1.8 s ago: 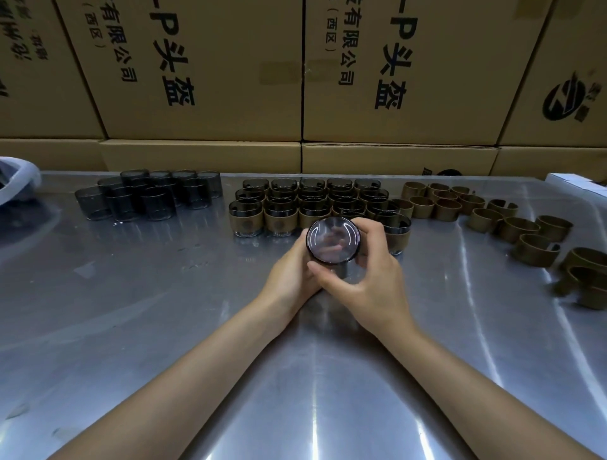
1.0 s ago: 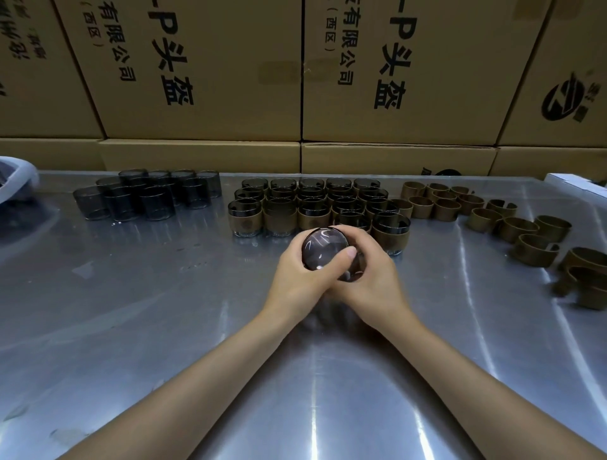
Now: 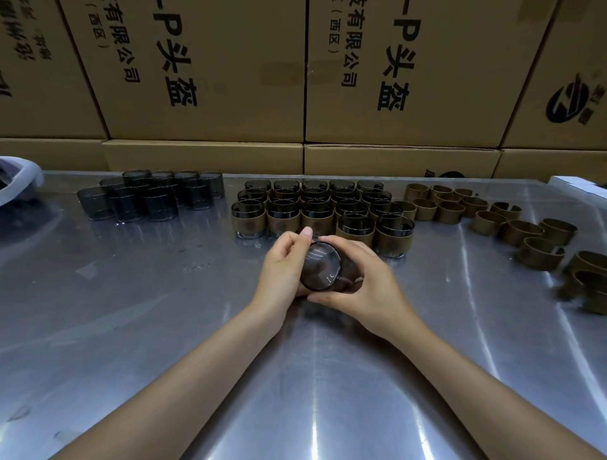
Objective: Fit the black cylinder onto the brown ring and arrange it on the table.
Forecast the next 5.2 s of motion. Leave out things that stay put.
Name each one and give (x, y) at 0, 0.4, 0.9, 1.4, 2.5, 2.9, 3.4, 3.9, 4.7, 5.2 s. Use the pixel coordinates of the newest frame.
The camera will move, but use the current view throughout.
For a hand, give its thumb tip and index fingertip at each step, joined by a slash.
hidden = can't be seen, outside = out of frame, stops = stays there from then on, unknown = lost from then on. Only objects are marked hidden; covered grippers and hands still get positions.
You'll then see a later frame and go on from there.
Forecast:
smoky black glass cylinder: (330, 267) (342, 258) (336, 248) (340, 250) (348, 252) (348, 260) (347, 280) stops
brown split ring: (587, 290) (587, 290) (587, 290) (587, 290) (587, 290) (587, 290) (587, 290) (576, 307) (352, 237) (347, 243)
left hand: (310, 225)/(315, 246) (341, 249)/(337, 242) (341, 259)/(326, 222) (334, 271)/(326, 229) (329, 260)/(322, 230) (351, 273)/(346, 245) (326, 243)/(338, 235) (326, 235)/(344, 241) (335, 237)/(353, 247) (324, 239)/(344, 248)
right hand: (307, 297)/(318, 236) (319, 276)/(334, 220) (352, 255)/(347, 229) (344, 243)/(340, 231) (348, 261)/(352, 237) (327, 282)/(361, 240) (372, 246)/(376, 220) (519, 277)/(555, 268) (335, 254)/(334, 236) (356, 248)/(345, 228)

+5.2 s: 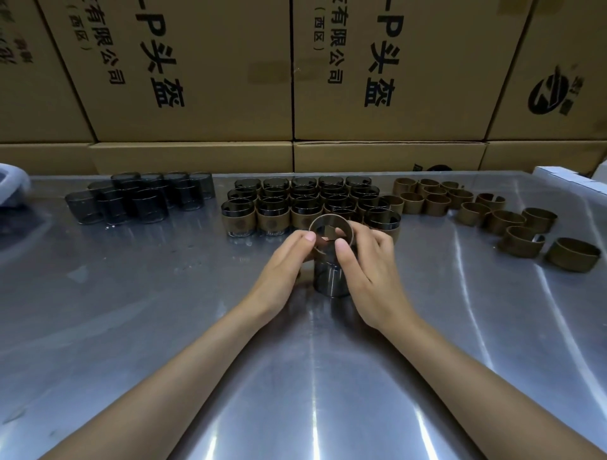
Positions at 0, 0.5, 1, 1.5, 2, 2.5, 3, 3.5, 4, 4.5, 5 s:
smoky black glass cylinder: (332, 277) (332, 277) (332, 277) (335, 262) (339, 260) (326, 267) (346, 251) (335, 265) (331, 299) (333, 291) (323, 261)
brown split ring: (331, 237) (340, 245) (336, 242) (335, 235) (338, 251) (325, 263) (341, 257) (334, 268) (330, 289) (332, 283) (325, 273)
left hand: (311, 234)/(331, 243) (340, 248)/(345, 236) (328, 241)/(337, 243) (321, 231)/(341, 237) (324, 229)/(333, 235) (325, 231)/(336, 237) (334, 245)/(342, 251) (317, 223)/(339, 253) (309, 226)/(325, 282) (308, 225)/(322, 276) (330, 259)/(322, 261)
right hand: (342, 242)/(332, 223) (350, 232)/(343, 240) (349, 240)/(333, 244) (351, 224)/(326, 235) (357, 229)/(346, 223) (327, 233)/(324, 241) (360, 225)/(331, 230) (362, 215)/(316, 242) (349, 219)/(347, 280) (362, 218)/(345, 274) (354, 232)/(337, 244)

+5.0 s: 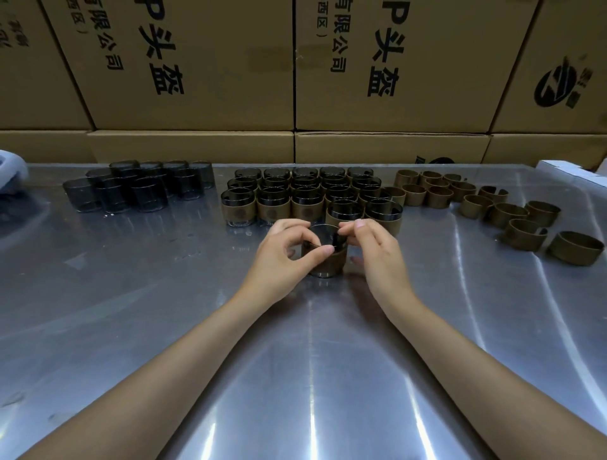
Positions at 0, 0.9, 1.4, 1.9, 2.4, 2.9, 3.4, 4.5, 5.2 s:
smoky black glass cylinder: (324, 249) (307, 220) (306, 220) (308, 205) stops
brown split ring: (326, 261) (308, 225) (306, 225) (299, 215) stops
smoky black glass cylinder: (150, 193) (150, 193) (150, 193) (150, 193) (148, 182) (203, 232) (348, 242) (338, 237) (346, 230)
left hand: (331, 249)/(323, 251) (317, 228)/(286, 198) (317, 223)/(286, 199) (182, 212)/(169, 198) (163, 199)/(149, 195) (221, 242)/(204, 253) (352, 252)/(342, 245) (312, 211)/(324, 229) (357, 249)/(339, 218)
right hand: (356, 222)/(338, 234) (381, 228)/(401, 206) (381, 232)/(388, 212) (329, 262)/(318, 269) (327, 268)/(319, 267) (320, 274)/(315, 271) (324, 270)/(324, 232) (318, 273)/(329, 225) (327, 267)/(345, 229)

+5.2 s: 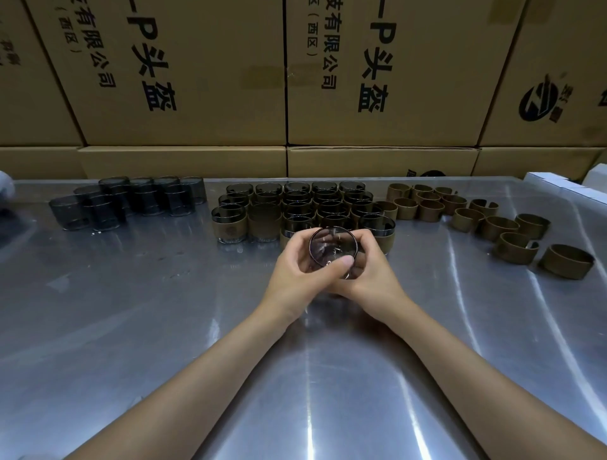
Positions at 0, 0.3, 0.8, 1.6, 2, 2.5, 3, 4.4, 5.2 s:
smoky black glass cylinder: (335, 252) (320, 262) (315, 255) (316, 255) (329, 252) (338, 249) (331, 256) (333, 252) (334, 252)
left hand: (349, 267)/(330, 236) (335, 248)/(313, 244) (300, 226)/(326, 242) (317, 222)/(330, 242) (351, 254)/(336, 227) (318, 236)/(327, 223) (339, 234)/(327, 236) (327, 266)/(321, 223) (324, 245)/(317, 221)
right hand: (319, 285)/(336, 246) (301, 289)/(316, 242) (292, 277)/(325, 237) (303, 277)/(314, 226) (312, 276)/(323, 228) (313, 270)/(328, 232) (305, 275)/(320, 225) (341, 226)/(329, 238) (331, 254)/(335, 236)

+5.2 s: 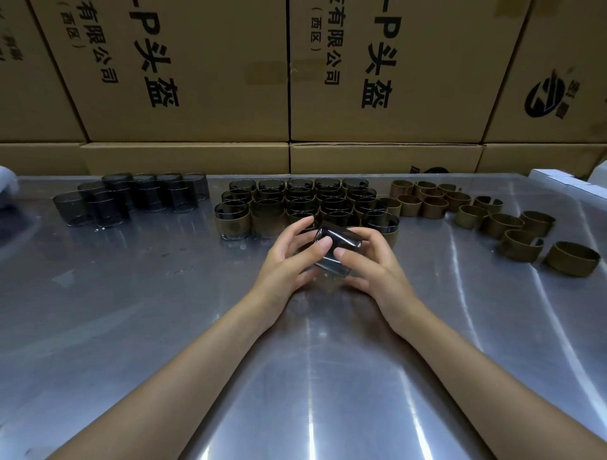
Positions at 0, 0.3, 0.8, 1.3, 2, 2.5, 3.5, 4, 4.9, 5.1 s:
smoky black glass cylinder: (338, 248) (338, 248) (338, 260) (336, 269) (336, 269) (336, 269) (336, 269) (336, 268) (350, 256) (347, 247)
brown split ring: (470, 216) (470, 216) (470, 216) (470, 216) (452, 217) (361, 220) (341, 242) (338, 241) (349, 261) (343, 253)
left hand: (328, 241)/(321, 218) (328, 239)/(326, 225) (350, 271)/(340, 223) (309, 228)/(320, 220) (300, 227)/(312, 222) (318, 229)/(324, 225) (333, 235)/(338, 229) (329, 241)/(336, 235) (327, 240)/(340, 238) (330, 237)/(325, 227)
right hand: (335, 250)/(339, 232) (328, 263)/(346, 226) (324, 276)/(346, 248) (426, 226)/(429, 220) (449, 226)/(454, 224) (342, 229)/(349, 230) (355, 234)/(334, 234) (350, 233)/(336, 233) (366, 232)/(358, 224) (366, 234)/(338, 233)

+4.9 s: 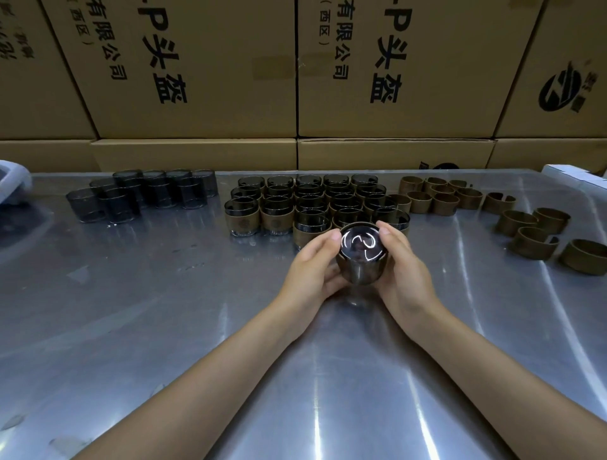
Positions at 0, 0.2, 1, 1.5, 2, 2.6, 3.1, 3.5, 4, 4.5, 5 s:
smoky black glass cylinder: (361, 253) (358, 244) (362, 246) (361, 290) (319, 274) (260, 241) (275, 236) stops
brown split ring: (361, 259) (355, 251) (361, 251) (361, 276) (321, 268) (260, 247) (275, 241) stops
smoky black glass cylinder: (119, 206) (119, 206) (119, 206) (119, 206) (119, 206) (119, 206) (119, 206) (119, 206) (119, 197) (133, 205) (211, 275)
left hand: (338, 237)/(351, 235) (342, 235)/(336, 224) (339, 228)/(367, 242) (335, 225)/(340, 277) (327, 225)/(300, 263) (268, 242)/(246, 222) (283, 241)/(255, 214) (236, 211)/(219, 208) (143, 224)/(119, 190) (135, 225)/(136, 226) (225, 255)/(209, 271)
right hand: (377, 230)/(369, 221) (377, 231)/(349, 230) (390, 223)/(341, 235) (386, 220)/(375, 269) (379, 229)/(347, 258) (372, 234)/(343, 265) (362, 237)/(340, 269) (359, 241)/(341, 274) (347, 252)/(335, 281) (343, 252)/(331, 278) (337, 257)/(331, 279)

